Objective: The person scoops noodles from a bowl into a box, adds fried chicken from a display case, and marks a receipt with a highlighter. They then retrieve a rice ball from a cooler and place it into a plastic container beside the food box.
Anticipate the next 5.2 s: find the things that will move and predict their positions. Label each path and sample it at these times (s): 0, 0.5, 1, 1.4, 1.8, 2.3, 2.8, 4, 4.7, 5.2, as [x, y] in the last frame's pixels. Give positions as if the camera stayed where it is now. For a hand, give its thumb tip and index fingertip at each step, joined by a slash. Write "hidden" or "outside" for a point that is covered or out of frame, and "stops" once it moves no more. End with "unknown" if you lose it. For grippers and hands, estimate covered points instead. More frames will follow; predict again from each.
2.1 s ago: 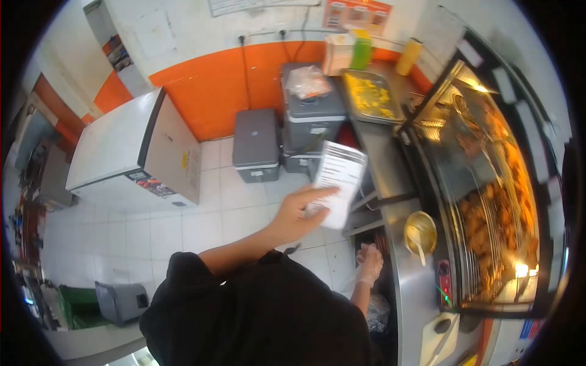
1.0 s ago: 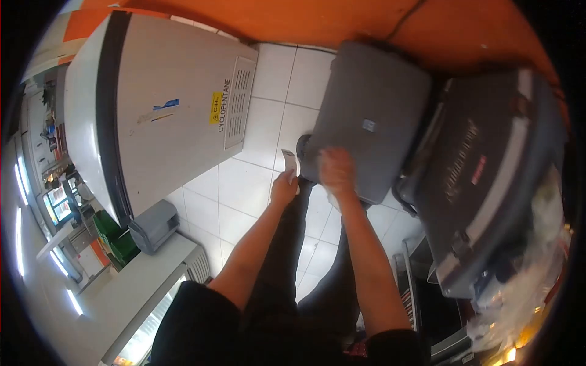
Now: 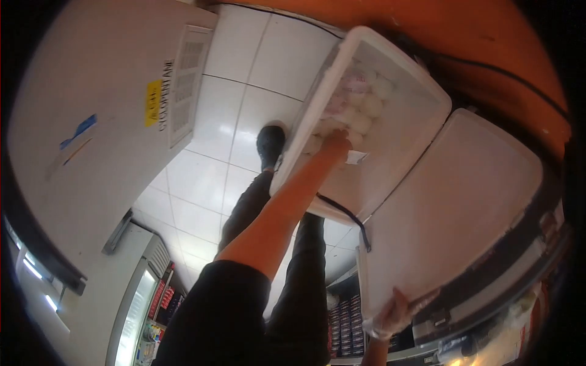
white printed receipt: [354, 157] [341, 162] [168, 270] outside outside outside outside outside stops
grey cooler lid: [449, 215] [446, 216] [387, 182] [376, 239] [376, 239] [376, 239] hidden hidden hidden hidden
paper-wrapped rice ball: hidden hidden [218, 272] outside outside outside outside outside stops
left hand: [338, 157]/[344, 150] [338, 163]/[337, 151] [153, 290]/[164, 247] outside outside unknown
right hand: [398, 297]/[397, 290] [392, 302]/[410, 295] [292, 264]/[308, 244] outside outside outside outside outside outside outside

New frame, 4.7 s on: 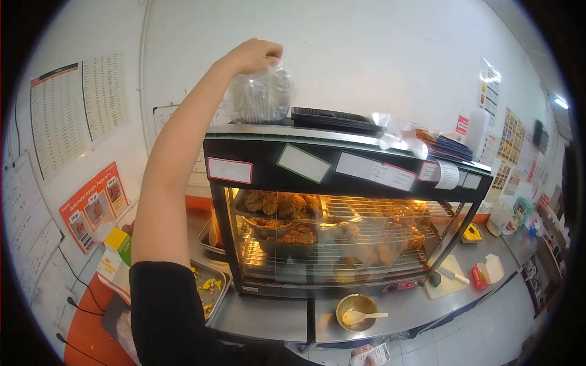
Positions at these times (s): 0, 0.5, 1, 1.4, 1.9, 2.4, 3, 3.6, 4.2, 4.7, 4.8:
white printed receipt: [374, 357] [377, 358] [385, 355] [390, 353] [390, 360] [421, 359] outside [508, 353] [537, 302] [542, 263] [544, 260]
paper-wrapped rice ball: [361, 352] [364, 354] [369, 356] [372, 357] [376, 358] [415, 351] outside [501, 352] [533, 302] [538, 264] [540, 261]
clear plastic clamshell container: hidden hidden hidden hidden [263, 44] [377, 250] [447, 345] [495, 353] [525, 312] [531, 275] [536, 269]
red and white food box with noodles and chicken: [483, 274] [483, 274] [483, 274] [483, 274] [483, 274] [483, 274] [483, 274] [483, 275] [484, 269] [494, 260] [499, 257]
left hand: [275, 60]/[272, 59] [276, 45]/[269, 44] [271, 13]/[265, 12] [284, 17]/[269, 14] outside [399, 317]/[389, 290] [471, 348]/[471, 344] [482, 281]/[475, 285] [484, 266]/[478, 266] [493, 257]/[491, 258] [498, 254]/[497, 255]
right hand: [374, 357]/[373, 354] [375, 359]/[374, 356] [375, 358]/[375, 355] [375, 358]/[374, 355] [378, 363]/[378, 358] [425, 362]/[422, 355] outside/[458, 361] [505, 352]/[503, 355] [537, 301]/[535, 303] [542, 263]/[541, 264] [542, 260]/[542, 261]

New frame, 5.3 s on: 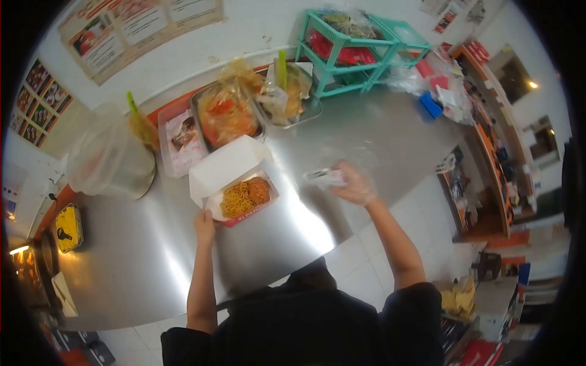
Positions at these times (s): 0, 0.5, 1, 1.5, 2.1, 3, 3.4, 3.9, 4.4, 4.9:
white printed receipt: [322, 177] [341, 184] [324, 196] [321, 200] [323, 200] [324, 198] [328, 194] stops
clear plastic clamshell container: [348, 156] [354, 134] stops
red and white food box with noodles and chicken: [243, 195] [293, 148] stops
left hand: [207, 208]/[213, 208] [321, 197]/[304, 193] [324, 200]/[302, 202] [323, 202]/[305, 203] [324, 200]/[305, 202] [325, 198]/[309, 200] [340, 174]/[326, 165] [356, 91]/[360, 73] [360, 87]/[360, 68] [361, 73]/[351, 59]
right hand: [335, 187]/[337, 169] [345, 187]/[339, 174] [323, 74]/[324, 69] [318, 76]/[318, 73] [327, 71]/[327, 71] [353, 79]/[350, 85] [363, 77]/[358, 81] [368, 81]/[364, 84] [355, 93]/[354, 87] [362, 85]/[363, 84]

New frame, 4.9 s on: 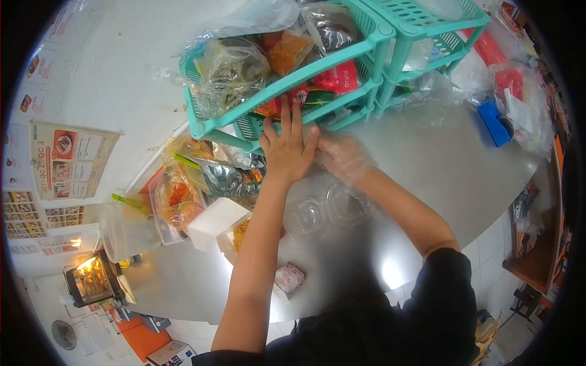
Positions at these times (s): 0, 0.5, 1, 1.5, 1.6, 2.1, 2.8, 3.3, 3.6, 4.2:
white printed receipt: [279, 293] [279, 293] [279, 293] [279, 293] [279, 293] [279, 293] [279, 293] [279, 293] [256, 292] [256, 290]
square metal tin with white contents: hidden [397, 150] [384, 145] [384, 145] [384, 145] [384, 145] [384, 145] [384, 145] [384, 145] hidden
green highlighter: hidden hidden hidden [305, 232] [292, 231] [251, 299] [277, 327] [289, 310] [289, 304] [269, 300]
pink highlighter cap: hidden hidden hidden [314, 204] [302, 210] [265, 288] [253, 288] [246, 288] [242, 288] [245, 292]
left hand: [314, 132]/[293, 103] [303, 150]/[300, 134] [322, 114]/[313, 99] [305, 235]/[298, 234] [293, 241]/[285, 240] [251, 302]/[245, 298] [282, 332]/[266, 317] [263, 305]/[255, 296] [264, 298]/[250, 282] [266, 305]/[252, 286]
right hand: [318, 153]/[324, 148] [407, 175]/[412, 171] [414, 175]/[418, 166] [314, 231]/[307, 214] [305, 214]/[300, 195] [286, 213]/[296, 178] [265, 335]/[270, 333] [284, 305]/[286, 301] [284, 298]/[286, 295] [265, 297]/[267, 294]

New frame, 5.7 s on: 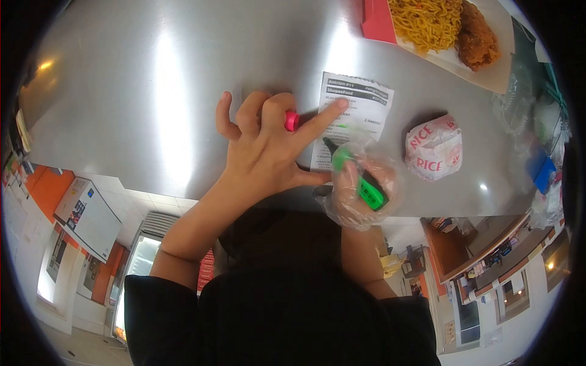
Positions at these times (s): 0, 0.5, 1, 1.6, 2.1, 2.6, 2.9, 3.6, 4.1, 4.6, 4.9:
green highlighter: [358, 178] [379, 182] [376, 185] [373, 185] [390, 197] [364, 187] [353, 185] [363, 198] [379, 230] [303, 221] [274, 149]
pink highlighter cap: [291, 121] [289, 119] [288, 119] [287, 119] [278, 120] [283, 122] [280, 122] [286, 123] [286, 172] [280, 184] [257, 163]
left hand: [334, 176]/[338, 109] [332, 178]/[333, 108] [334, 178]/[332, 108] [332, 178]/[334, 108] [333, 182]/[325, 103] [317, 165]/[335, 122] [315, 167]/[334, 122] [319, 167]/[336, 122] [314, 266]/[321, 166] [331, 244]/[275, 161] [299, 178]/[256, 106]
right hand: [344, 162]/[360, 158] [375, 168]/[389, 168] [369, 170]/[383, 170] [354, 168]/[369, 168] [390, 187]/[398, 182] [350, 174]/[363, 171] [344, 171]/[360, 169] [358, 180]/[366, 180] [362, 214]/[381, 209] [301, 220]/[305, 194] unknown

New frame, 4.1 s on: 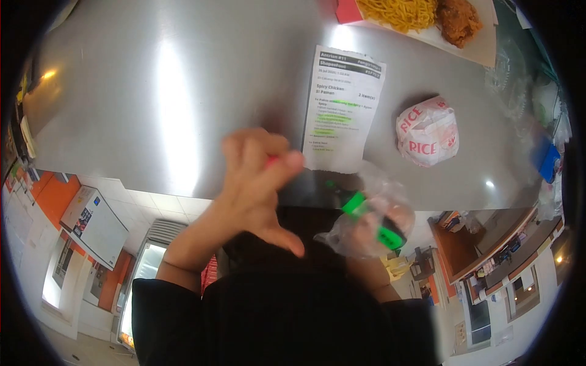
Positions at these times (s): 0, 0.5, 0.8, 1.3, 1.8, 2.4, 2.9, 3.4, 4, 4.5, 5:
paper-wrapped rice ball: [427, 131] [427, 131] [427, 131] [427, 131] [427, 131] [427, 131] [427, 131] [427, 131] [427, 131] [427, 131] [440, 133]
red and white food box with noodles and chicken: [419, 18] [419, 18] [419, 18] outside [449, 4] [427, 4] [438, 1] [453, 10] [471, 22] [458, 15] [486, 27]
green highlighter: [374, 221] [290, 212] [258, 140] stops
pink highlighter cap: [272, 162] [267, 175] [244, 150] [205, 109] stops
left hand: [304, 258]/[302, 151] [321, 236]/[254, 146] [284, 167]/[235, 95] outside outside [401, 40]/outside [400, 46]/outside [393, 54]/[435, 7] [388, 55]/[444, 10] [389, 51]/[437, 7] [496, 111]/[516, 99]
right hand: [355, 204]/[374, 198] [290, 212]/[289, 182] unknown

